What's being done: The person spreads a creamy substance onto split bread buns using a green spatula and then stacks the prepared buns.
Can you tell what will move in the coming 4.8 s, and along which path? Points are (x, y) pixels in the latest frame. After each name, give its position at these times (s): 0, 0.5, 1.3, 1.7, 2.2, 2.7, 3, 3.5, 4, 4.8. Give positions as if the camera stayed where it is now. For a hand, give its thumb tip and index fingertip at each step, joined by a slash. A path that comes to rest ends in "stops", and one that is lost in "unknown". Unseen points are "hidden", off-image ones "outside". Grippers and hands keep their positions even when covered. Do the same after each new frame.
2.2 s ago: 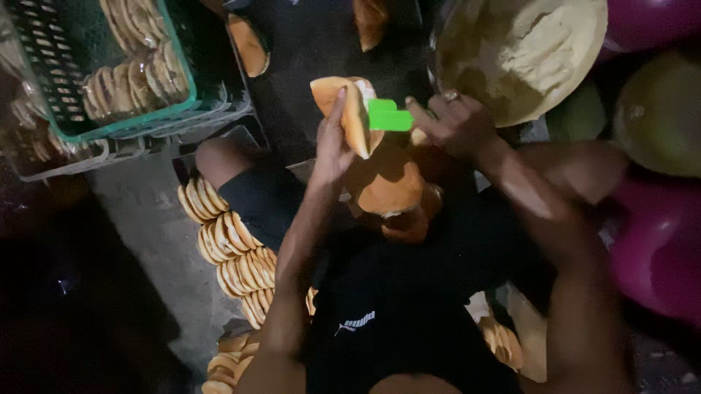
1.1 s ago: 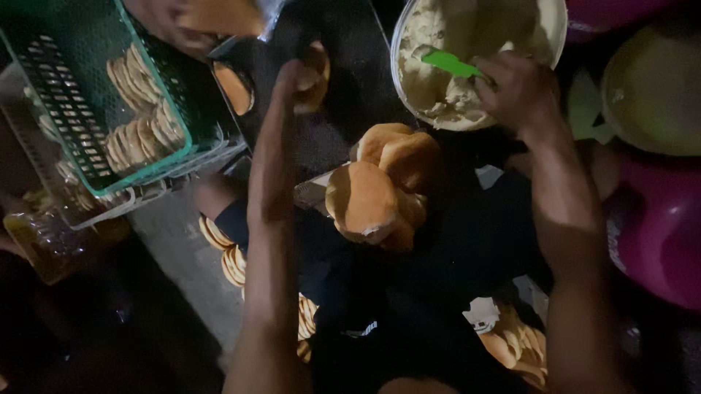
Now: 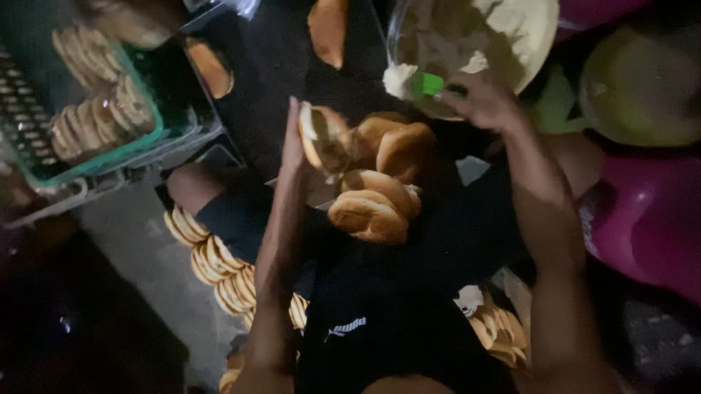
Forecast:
green spatula: (428, 84) (364, 119) (406, 55) (409, 49) (446, 78) (438, 97) (427, 84) (374, 123) (371, 120) (421, 53)
split bread bun: (324, 137) (329, 119) (292, 100) (292, 52) (325, 30) (325, 30) (325, 30) (325, 30) (325, 30) hidden
split bread bun: (368, 217) (368, 217) (368, 217) (368, 217) (357, 221) (373, 190) (332, 128) (355, 139) (329, 128) (308, 91)
left hand: (308, 102)/(336, 113) (312, 94)/(338, 97) (307, 99)/(300, 81) (295, 59)/(279, 53) (339, 232)/(320, 195) (382, 226)/(358, 157) (355, 155)/(331, 120) (316, 121)/(336, 105) (325, 123)/(341, 110) (315, 84)/(303, 94)
right hand: (437, 98)/(441, 92) (383, 122)/(376, 101) (436, 58)/(430, 44) (433, 55)/(435, 38) (468, 79)/(464, 71) (450, 105)/(456, 92) (441, 101)/(443, 90) (394, 117)/(382, 96) (390, 111)/(383, 93) (452, 63)/(452, 37)

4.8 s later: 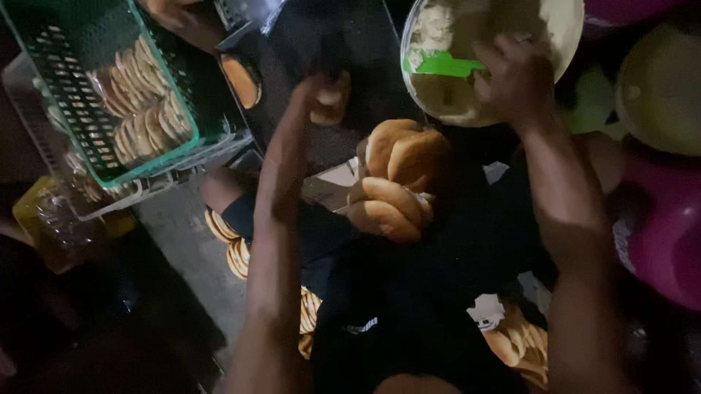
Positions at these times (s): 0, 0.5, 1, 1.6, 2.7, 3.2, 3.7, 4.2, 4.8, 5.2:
green spatula: (446, 66) (486, 85) (467, 130) (385, 140) (422, 76) (432, 65) (432, 96) (431, 124) (368, 147) (409, 112)
split bread bun: (331, 97) (308, 65) (308, 65) (308, 65) hidden hidden hidden hidden hidden hidden
split bread bun: (384, 219) (384, 219) (351, 221) (341, 175) (302, 106) (318, 41) (302, 65) stops
split bread bun: hidden hidden hidden (371, 218) (371, 218) (371, 218) (365, 215) (330, 178) (324, 156) (296, 119)
left hand: (342, 87)/(330, 96) (344, 180)/(338, 169) (373, 219)/(343, 179) (303, 142)/(347, 132) (319, 120)/(302, 97) (333, 73)/(322, 69) (392, 237)/(340, 189) (337, 177)/(336, 152) (315, 141)/(342, 134) (300, 114)/(309, 103)
right hand: (478, 77)/(480, 50) (513, 92)/(511, 84) (483, 135)/(494, 124) (403, 154)/(396, 138) (455, 81)/(442, 66) (462, 73)/(458, 56) (479, 110)/(482, 106) (454, 134)/(454, 124) (383, 154)/(376, 135) (429, 120)/(424, 104)

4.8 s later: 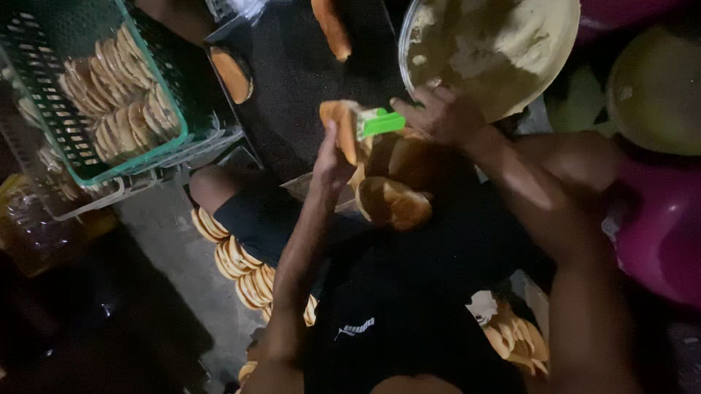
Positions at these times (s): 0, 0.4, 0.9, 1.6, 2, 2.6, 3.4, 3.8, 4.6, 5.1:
green spatula: (382, 123) (421, 89) (433, 67) (452, 95) (460, 108) (395, 113) (387, 135) (438, 53) (418, 77) (408, 90)
split bread bun: (343, 129) (304, 96) (319, 84) (317, 39) (317, 39) (317, 39) (317, 39) (317, 39) (317, 39) hidden
split bread bun: (393, 202) (393, 202) (393, 202) (391, 210) (369, 194) (339, 158) (300, 119) (316, 94) (303, 28) (303, 28)
split bread bun: hidden hidden hidden hidden hidden (383, 193) (383, 193) (383, 193) (379, 188) (338, 151)
left hand: (329, 117)/(354, 110) (306, 93)/(314, 82) (311, 64)/(299, 68) (376, 211)/(367, 192) (366, 176)/(357, 157) (332, 147)/(341, 131) (307, 116)/(321, 102) (332, 99)/(322, 90) (393, 212)/(358, 162) (302, 131)/(333, 129)
right hand: (397, 130)/(391, 111) (441, 97)/(437, 80) (463, 75)/(462, 58) (480, 90)/(484, 76) (479, 123)/(486, 120) (413, 125)/(416, 115) (411, 122)/(401, 113) (471, 60)/(466, 45) (486, 90)/(494, 79) (430, 110)/(434, 100)

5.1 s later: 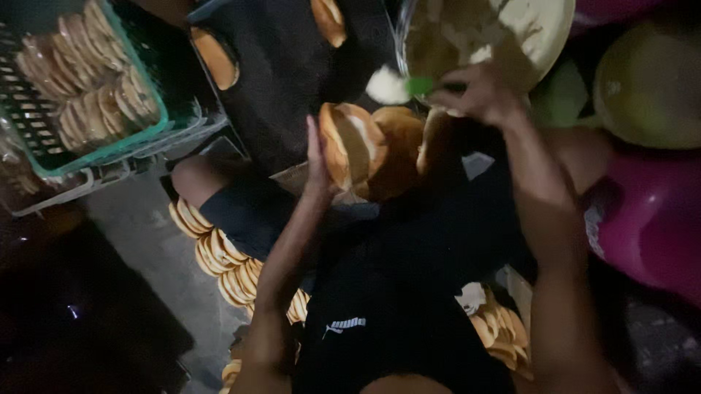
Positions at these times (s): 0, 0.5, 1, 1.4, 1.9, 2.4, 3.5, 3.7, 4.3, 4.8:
green spatula: (416, 85) (380, 116) (430, 64) (441, 60) (487, 66) (476, 98) (436, 57) (407, 82) (385, 119) (444, 51)
split bread bun: (350, 144) (344, 130) (290, 85) (314, 87) (347, 5) stops
split bread bun: (434, 140) (434, 140) (434, 140) (434, 140) (439, 137) (402, 136) (361, 120) (366, 126) (339, 109) (310, 93)
left hand: (310, 124)/(339, 123) (321, 118)/(349, 116) (295, 89)/(291, 75) (324, 95)/(314, 86) (436, 131)/(432, 95) (404, 154)/(380, 107) (317, 102)/(353, 88) (319, 102)/(363, 89) (334, 108)/(343, 102) (327, 91)/(317, 73)
right hand: (438, 106)/(442, 96) (401, 115)/(395, 100) (457, 70)/(451, 56) (470, 74)/(469, 52) (506, 63)/(512, 58) (496, 100)/(497, 95) (445, 73)/(445, 82) (424, 96)/(426, 96) (416, 110)/(406, 100) (474, 62)/(473, 44)

